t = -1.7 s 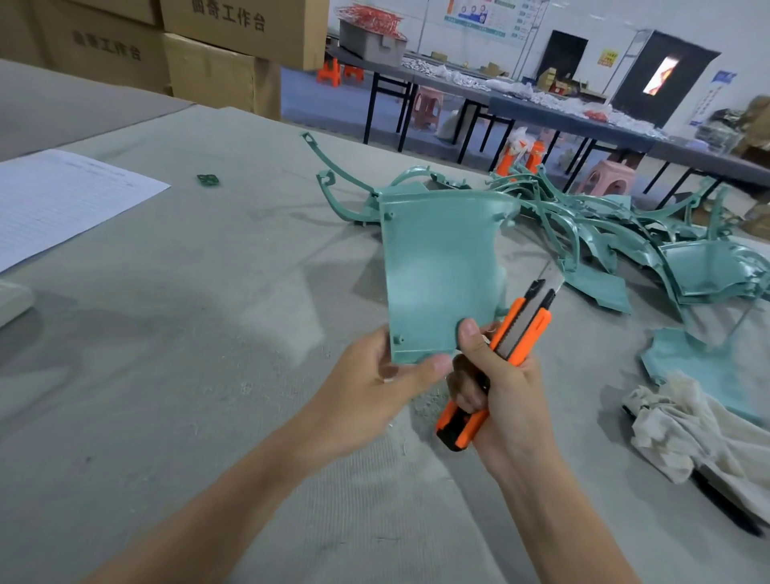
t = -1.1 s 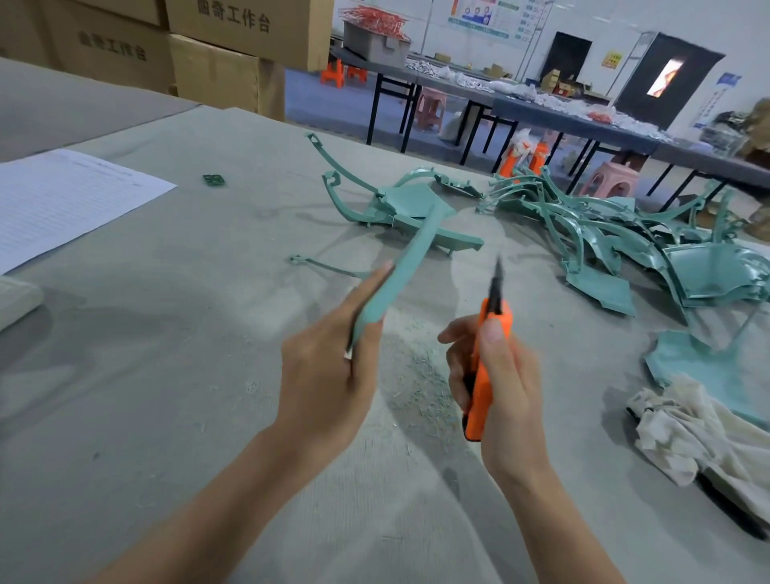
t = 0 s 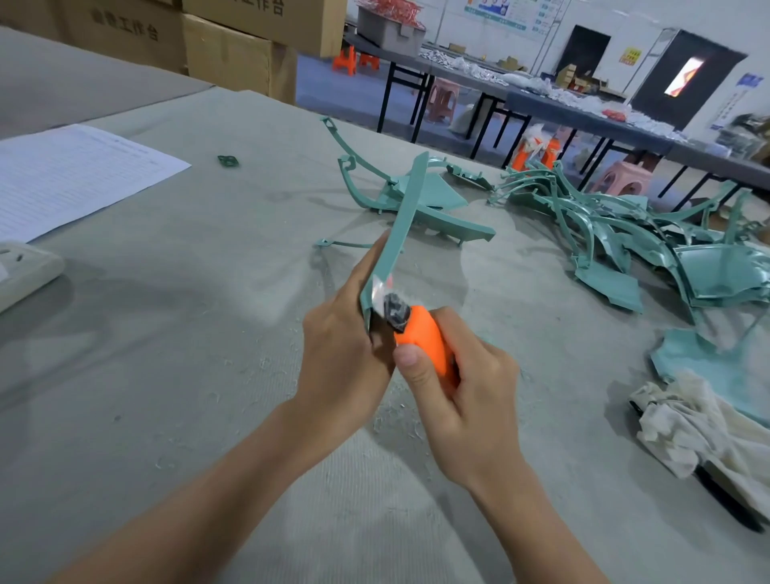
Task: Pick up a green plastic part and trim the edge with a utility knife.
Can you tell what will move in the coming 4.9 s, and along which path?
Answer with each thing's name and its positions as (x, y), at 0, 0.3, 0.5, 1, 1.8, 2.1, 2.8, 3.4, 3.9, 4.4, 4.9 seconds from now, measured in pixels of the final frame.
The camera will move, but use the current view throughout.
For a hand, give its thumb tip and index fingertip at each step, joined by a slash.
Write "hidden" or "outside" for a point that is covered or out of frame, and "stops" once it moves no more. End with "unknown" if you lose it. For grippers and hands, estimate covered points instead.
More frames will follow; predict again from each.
green plastic part with long arm: (396, 241) (409, 251) (406, 247) (403, 243) (417, 246) (413, 245) (416, 254) (421, 262) (431, 265) (428, 268) (410, 254)
orange utility knife: (421, 341) (447, 316) (427, 341) (419, 338) (444, 322) (435, 329) (442, 328) (478, 310) (517, 327) (537, 323) (438, 332)
left hand: (394, 289)/(392, 248) (393, 287)/(399, 236) (402, 295)/(403, 258) (403, 289)/(393, 286) (391, 286)/(396, 250) (389, 298)/(390, 281) (385, 307)/(395, 279) (397, 296)/(409, 248) (397, 326)/(421, 274) (395, 323)/(416, 259) (389, 305)/(401, 250)
right hand: (408, 330)/(419, 357) (427, 303)/(443, 346) (412, 333)/(428, 363) (404, 326)/(417, 356) (432, 309)/(441, 347) (424, 317)/(430, 352) (432, 315)/(438, 354) (471, 299)/(448, 328) (465, 301)/(470, 336) (483, 311)/(490, 272) (428, 323)/(438, 362)

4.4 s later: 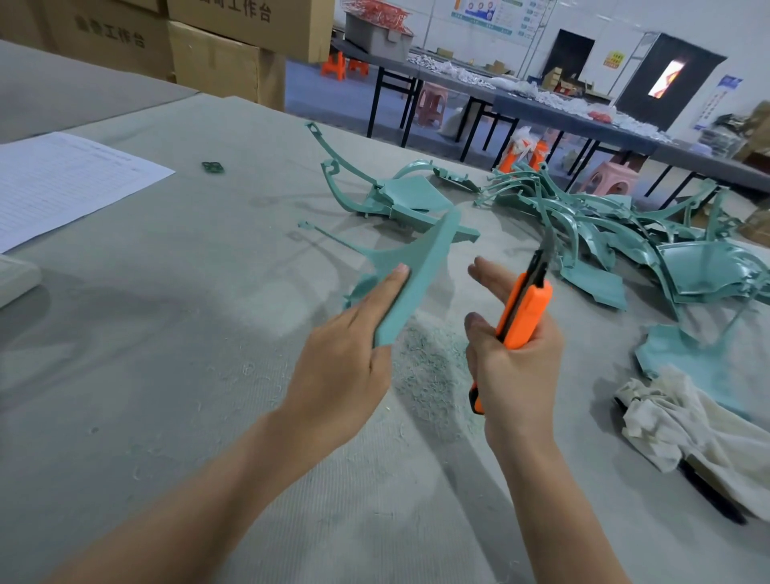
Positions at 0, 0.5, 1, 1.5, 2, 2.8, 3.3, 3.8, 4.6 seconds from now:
green plastic part with long arm: (409, 271) (390, 257) (395, 259) (388, 266) (390, 268) (404, 274) (412, 280) (428, 296) (454, 299)
orange utility knife: (517, 323) (417, 334) (424, 324) (426, 312) (434, 310) (456, 293) (466, 295) (495, 282) (533, 309)
left hand: (377, 326)/(397, 261) (370, 308)/(382, 254) (372, 303)/(380, 278) (372, 292)/(384, 271) (379, 291)/(389, 273) (389, 304)/(400, 271) (397, 308)/(406, 261) (406, 324)/(418, 273) (416, 345)/(443, 285)
right hand: (465, 313)/(470, 273) (404, 326)/(419, 364) (406, 310)/(422, 351) (408, 296)/(422, 343) (419, 295)/(430, 343) (448, 277)/(447, 329) (459, 273)/(458, 330) (491, 257)/(485, 316) (556, 256)/(513, 318)

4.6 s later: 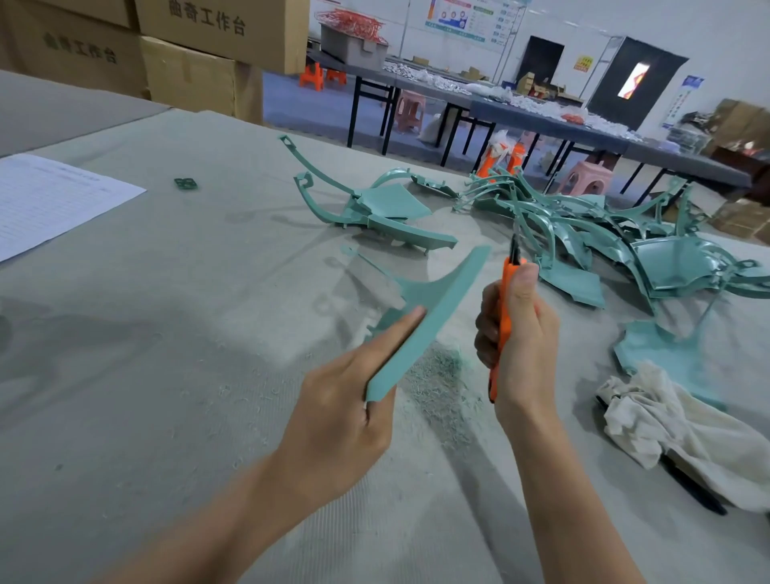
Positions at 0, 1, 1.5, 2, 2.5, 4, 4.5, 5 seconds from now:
green plastic part with long arm: (427, 311) (381, 285) (377, 284) (369, 276) (404, 291) (397, 349) (421, 335) (422, 338)
orange utility knife: (507, 315) (398, 340) (418, 319) (380, 356) (452, 338) (494, 334) (516, 335) (514, 335)
left hand: (391, 358)/(415, 297) (352, 323)/(365, 302) (356, 314)/(366, 271) (346, 300)/(357, 276) (370, 341)/(387, 281) (347, 293)/(358, 281) (331, 284)/(338, 280) (310, 267)/(319, 275)
right hand: (525, 263)/(490, 325) (399, 333)/(413, 391) (423, 293)/(429, 362) (381, 344)/(394, 405) (369, 363)/(400, 358) (443, 312)/(441, 316) (469, 307)/(469, 315) (468, 312)/(465, 317)

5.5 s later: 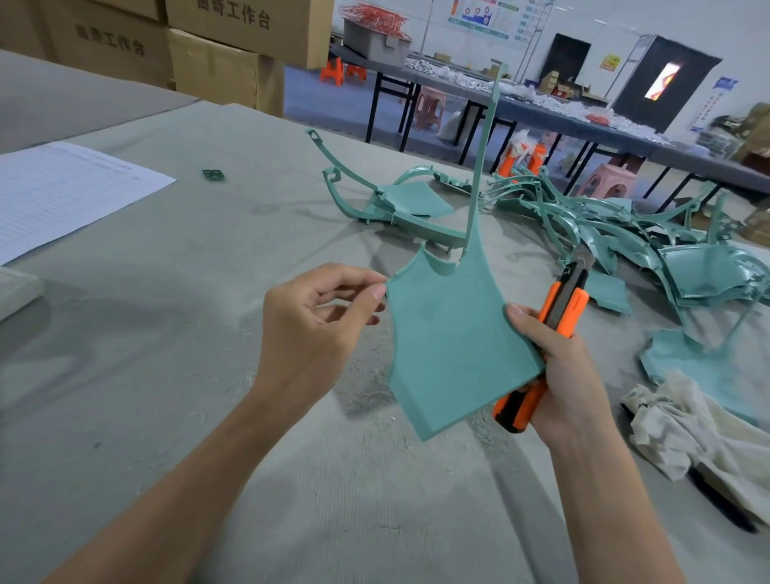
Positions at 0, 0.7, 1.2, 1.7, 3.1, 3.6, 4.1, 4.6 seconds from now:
green plastic part with long arm: (457, 340) (455, 346) (426, 364) (399, 375) (392, 395) (391, 398) (393, 403) (396, 405)
orange utility knife: (547, 341) (548, 339) (523, 341) (475, 334) (480, 340) (484, 340) (486, 341) (489, 333)
left hand: (380, 286)/(390, 279) (362, 286)/(370, 294) (396, 286)/(401, 300) (401, 334)/(406, 328) (400, 349)/(406, 343) (401, 354)/(406, 350) (407, 364)/(406, 352) (404, 364)/(408, 358)
right hand: (499, 313)/(498, 318) (499, 316)/(495, 319) (464, 323)/(468, 327) (457, 329)/(470, 350) (453, 334)/(479, 357) (455, 334)/(487, 363) (457, 336)/(489, 366) (457, 329)/(493, 361)

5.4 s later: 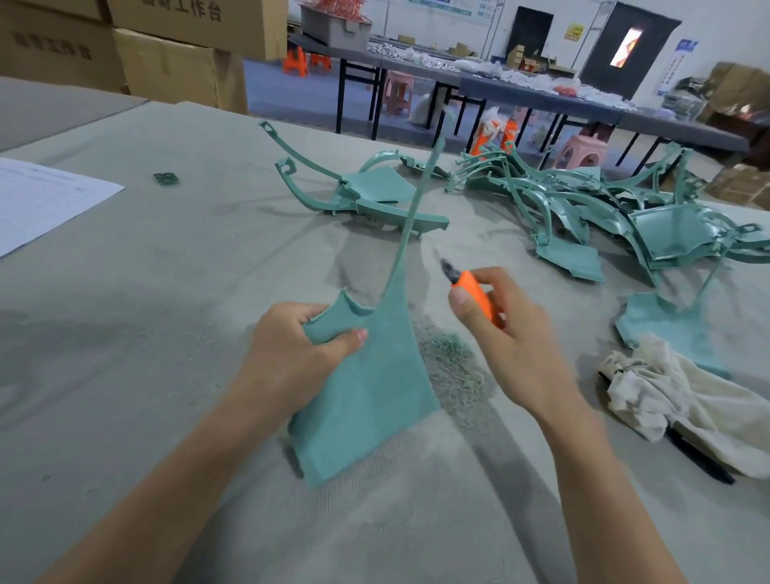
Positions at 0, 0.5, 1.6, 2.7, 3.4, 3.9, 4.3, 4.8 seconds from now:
green plastic part with long arm: (365, 379) (355, 285) (351, 286) (370, 312) (380, 307) (359, 280) (351, 300) (366, 285)
orange utility knife: (476, 299) (360, 330) (367, 334) (436, 346) (457, 341) (386, 334) (399, 329) (392, 335)
left hand: (362, 332)/(350, 343) (320, 301)/(329, 329) (327, 298)/(341, 325) (363, 310)/(367, 286) (375, 309)/(365, 347) (359, 327)/(355, 348) (366, 321)/(352, 359) (365, 330)/(346, 356)
right hand: (455, 290)/(458, 294) (344, 333)/(349, 358) (341, 334)/(347, 343) (372, 305)/(390, 330) (436, 271)/(408, 300) (350, 330)/(381, 352) (363, 326)/(396, 349) (353, 330)/(393, 360)

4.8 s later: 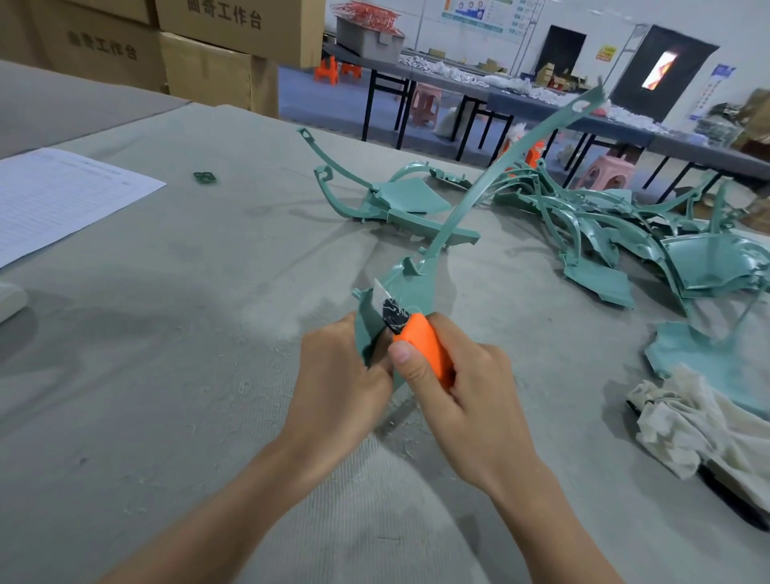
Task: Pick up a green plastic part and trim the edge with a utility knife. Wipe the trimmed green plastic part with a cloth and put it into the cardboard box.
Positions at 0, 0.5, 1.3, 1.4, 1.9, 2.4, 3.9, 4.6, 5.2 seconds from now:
green plastic part with long arm: (403, 295) (391, 315) (408, 324) (416, 330) (429, 343) (386, 323) (404, 330) (436, 379) (423, 386)
orange utility knife: (422, 347) (448, 341) hidden hidden hidden (542, 318) (579, 377) stops
white cloth: (700, 431) (700, 431) (700, 431) (700, 431) (700, 431) (700, 431) (767, 459) (522, 152) (677, 96)
left hand: (398, 340)/(380, 364) (391, 325)/(383, 357) (401, 329)/(402, 353) (408, 335)/(407, 364) (420, 350)/(417, 365) (375, 319)/(364, 341) (393, 350)/(401, 326) (415, 389)/(433, 375) (415, 400)/(419, 377)
right hand: (391, 340)/(426, 373) (410, 328)/(431, 356) (455, 308)/(467, 302) (466, 307)/(473, 288) (469, 309)/(463, 300) (513, 337)/(539, 322) (644, 410)/(676, 396) (564, 102)/(561, 92) outside

